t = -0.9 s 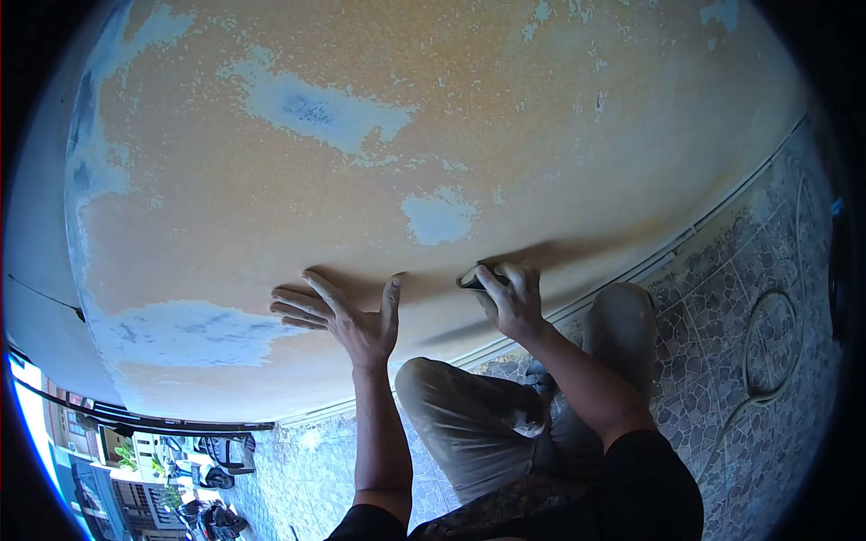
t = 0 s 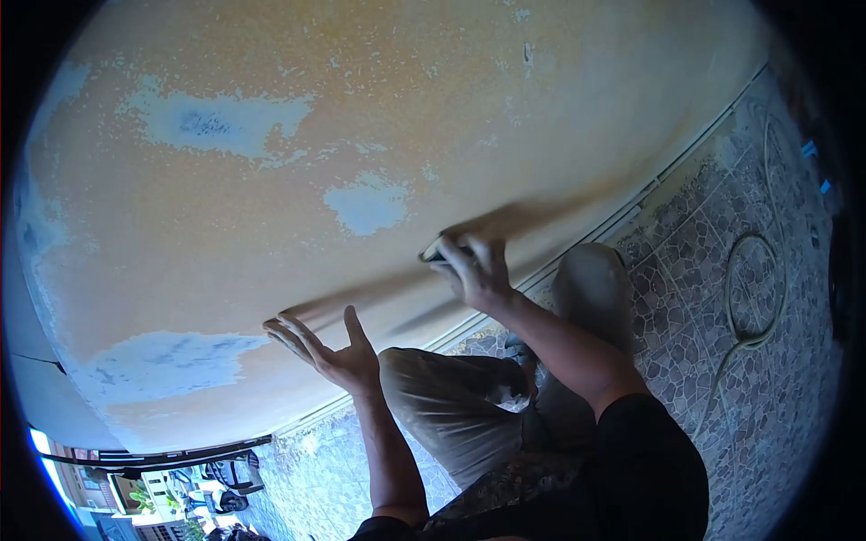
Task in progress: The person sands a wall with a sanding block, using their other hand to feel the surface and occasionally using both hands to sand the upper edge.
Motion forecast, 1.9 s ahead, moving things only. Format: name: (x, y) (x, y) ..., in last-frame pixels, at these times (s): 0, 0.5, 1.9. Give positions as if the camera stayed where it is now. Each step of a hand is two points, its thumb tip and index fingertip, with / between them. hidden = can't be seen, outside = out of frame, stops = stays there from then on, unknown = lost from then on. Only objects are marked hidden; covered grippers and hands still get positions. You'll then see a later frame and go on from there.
dark sanding block: (436, 252) (465, 227) (461, 198)
left hand: (349, 309)/(284, 308) (408, 307)/(330, 319) (417, 286)/(352, 297)
right hand: (446, 251)/(463, 221) (459, 239)/(480, 206) (453, 216)/(475, 180)

